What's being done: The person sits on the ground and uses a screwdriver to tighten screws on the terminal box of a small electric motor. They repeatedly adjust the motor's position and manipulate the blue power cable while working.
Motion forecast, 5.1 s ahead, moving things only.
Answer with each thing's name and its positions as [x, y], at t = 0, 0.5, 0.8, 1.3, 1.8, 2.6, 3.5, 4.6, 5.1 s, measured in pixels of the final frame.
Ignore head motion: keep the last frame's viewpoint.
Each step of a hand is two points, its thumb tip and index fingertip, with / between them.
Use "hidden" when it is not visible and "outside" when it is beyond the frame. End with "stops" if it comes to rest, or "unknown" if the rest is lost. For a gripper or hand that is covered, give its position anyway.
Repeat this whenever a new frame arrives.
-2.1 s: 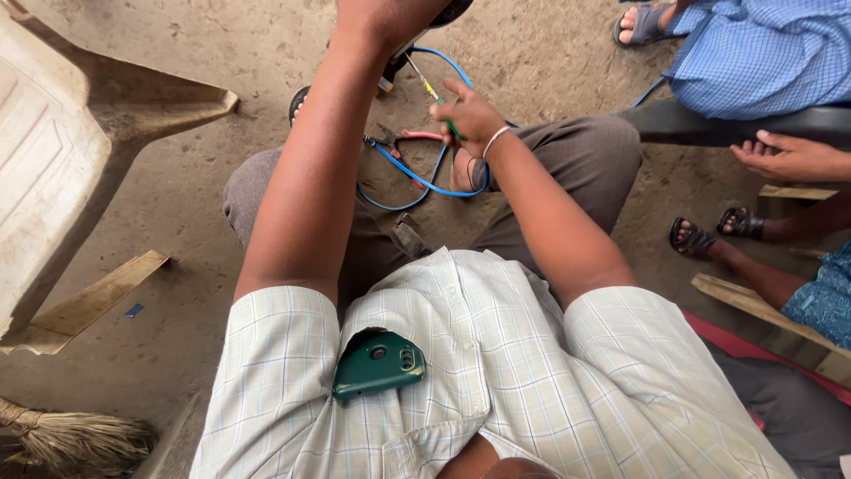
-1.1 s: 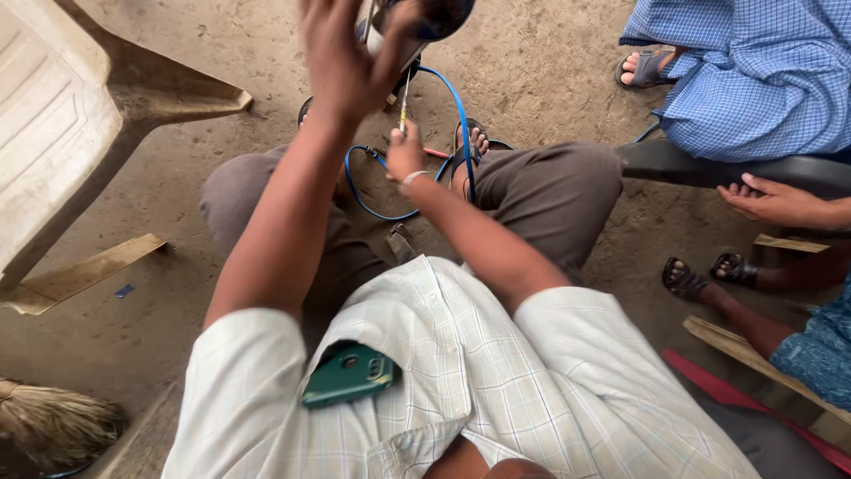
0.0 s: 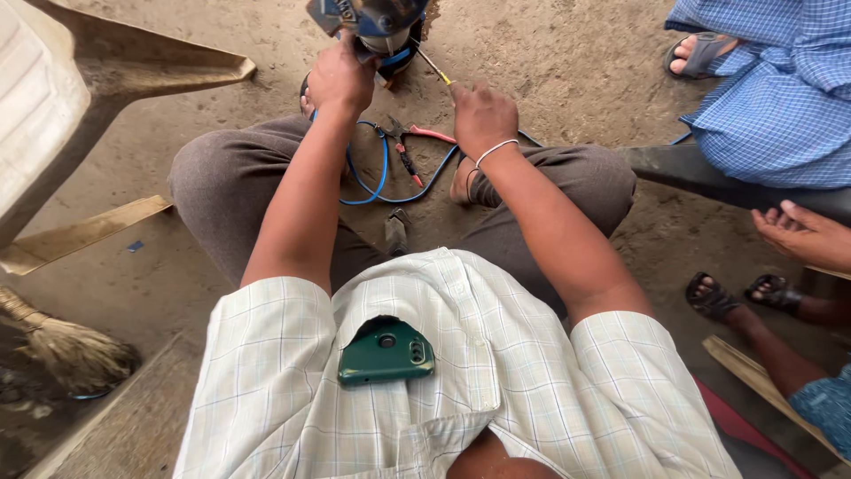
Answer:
green-handled screwdriver with yellow collar: [445, 80] [425, 75] [449, 84] [456, 59] [437, 63] [460, 58] [443, 94] [419, 79] [426, 60]
blue and steel electric pump motor with pipe: [386, 27] [399, 26] [402, 15] [379, 11] [381, 22] [369, 34] [391, 25] [389, 27] [386, 21]
blue power cable: [380, 180] [372, 181] [374, 174] [381, 178] [387, 195] [383, 176] [398, 191] stops
left hand: [381, 55]/[352, 21] [380, 64]/outside [379, 59]/outside [368, 61]/outside [382, 77]/[332, 5] [356, 49]/[356, 34] [402, 68]/[364, 51] [357, 9]/[340, 1] unknown
right hand: [460, 101]/[455, 91] [421, 108]/[430, 105] [461, 102]/[453, 87] [478, 77]/[465, 67] [453, 76]/[450, 65] [482, 69]/[469, 58] [452, 124]/[453, 100] [408, 116]/[423, 106] [444, 74]/[445, 64]

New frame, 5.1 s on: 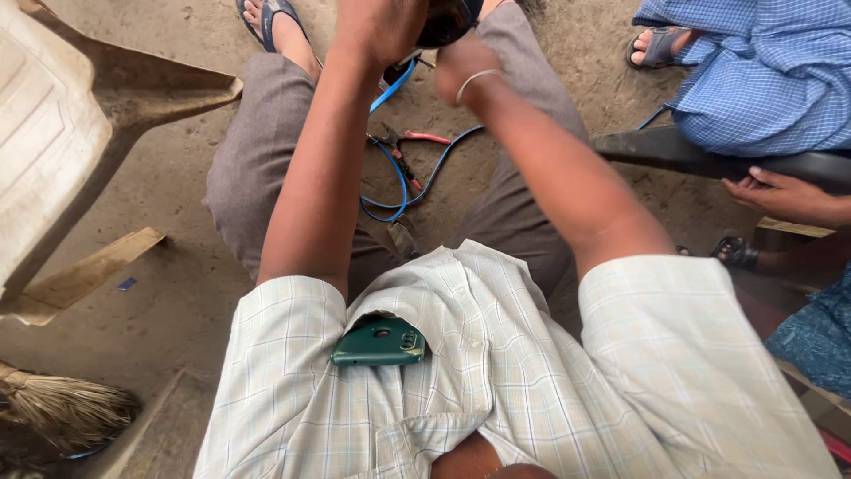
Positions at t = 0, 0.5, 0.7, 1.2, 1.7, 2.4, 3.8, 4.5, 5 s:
green-handled screwdriver with yellow collar: [431, 65] [451, 68] [453, 64] [458, 60] [465, 76] [519, 98] [392, 90] [406, 76] [410, 65]
blue and steel electric pump motor with pipe: [402, 29] [412, 20] [416, 16] [399, 25] stops
blue power cable: [403, 193] [403, 193] [403, 193] [403, 193] [403, 193] [441, 168] [419, 186] stops
right hand: [450, 77]/[448, 68] [466, 76]/[461, 67] [468, 70]/[462, 61] [478, 64]/[467, 58] [484, 83]/[470, 77] [522, 129]/[524, 107] [448, 63]/[450, 71] [446, 67]/[446, 75] [445, 67]/[445, 76]

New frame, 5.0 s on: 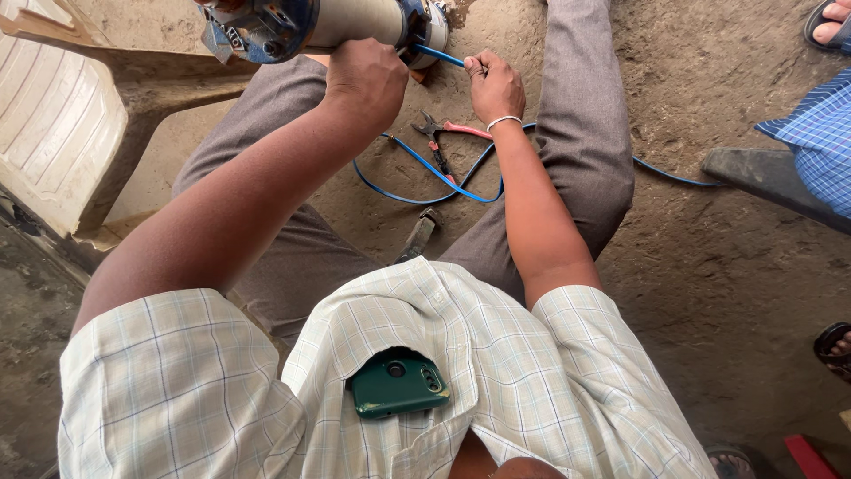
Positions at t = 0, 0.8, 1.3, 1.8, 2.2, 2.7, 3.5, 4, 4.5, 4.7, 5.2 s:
green-handled screwdriver with yellow collar: [402, 55] hidden hidden [401, 58] [381, 75] [373, 79] [387, 74] [388, 64] [395, 59] [398, 56] [382, 72]
blue power cable: [445, 181] [447, 180] [447, 180] [445, 180] [436, 179] [428, 179] [437, 182] [444, 182] [448, 181] [441, 179] [433, 182]
left hand: [380, 87]/[371, 87] [386, 79]/[378, 64] [385, 79]/[381, 64] [387, 105]/[382, 102] [357, 106]/[367, 84] [338, 112]/[363, 82] [367, 107]/[365, 96] [368, 102]/[364, 98] [409, 94]/[406, 94] [386, 97]/[385, 92] [359, 98]/[365, 83]

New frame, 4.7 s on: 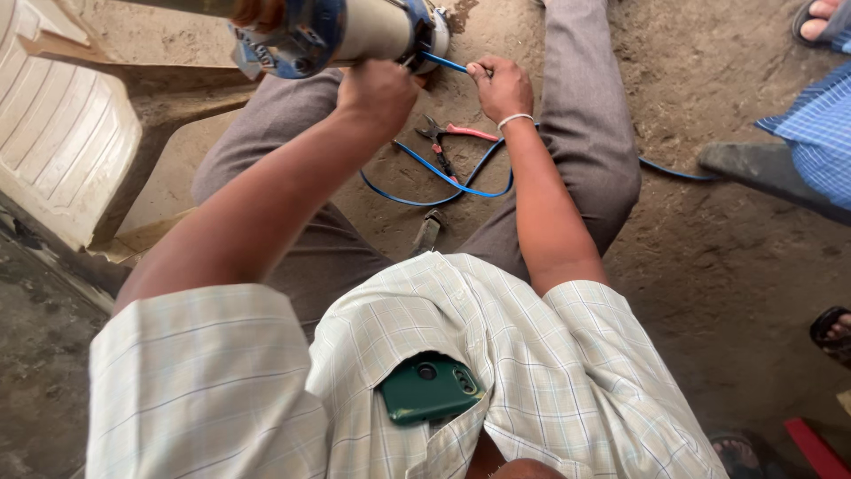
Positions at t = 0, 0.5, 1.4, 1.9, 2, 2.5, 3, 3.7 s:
green-handled screwdriver with yellow collar: [406, 64] [391, 79] [387, 90] [394, 80] [395, 77] [387, 81] stops
left hand: [394, 103]/[393, 99] [369, 105]/[374, 90] [358, 117]/[375, 91] [377, 113]/[373, 104] [379, 113]/[372, 106] [367, 108]/[375, 88] [353, 125]/[379, 92] [354, 118]/[380, 83]
right hand: [466, 62]/[473, 66] [471, 60]/[478, 65] [471, 59]/[480, 68] [469, 62]/[476, 68] [469, 63]/[475, 67] [469, 65]/[477, 68] [475, 63]/[484, 69] [489, 73]/[502, 53]

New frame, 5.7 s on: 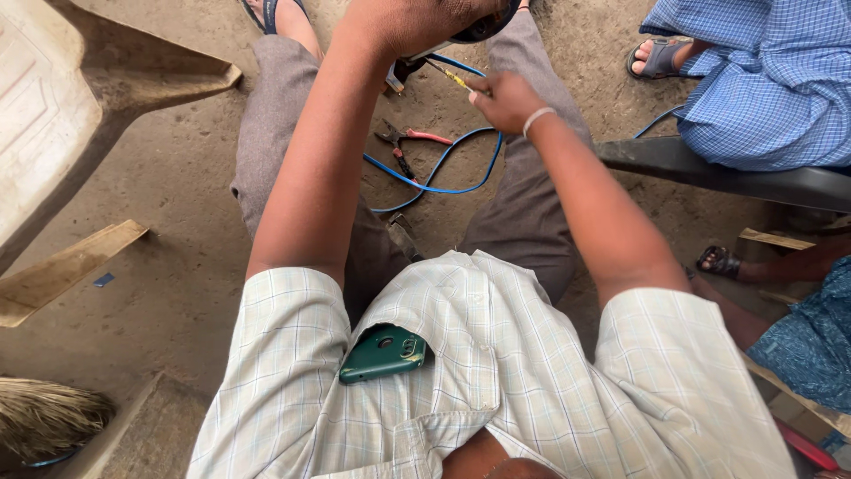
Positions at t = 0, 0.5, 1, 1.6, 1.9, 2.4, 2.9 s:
green-handled screwdriver with yellow collar: [459, 81] [415, 97] [444, 107] [400, 130] [398, 79] [404, 68] hidden
right hand: [465, 97]/[463, 81] [400, 118]/[416, 98] [433, 131]/[440, 106] [449, 88]/[463, 53] [451, 70]/[450, 68] [450, 73]/[447, 72] [447, 77]/[444, 75]

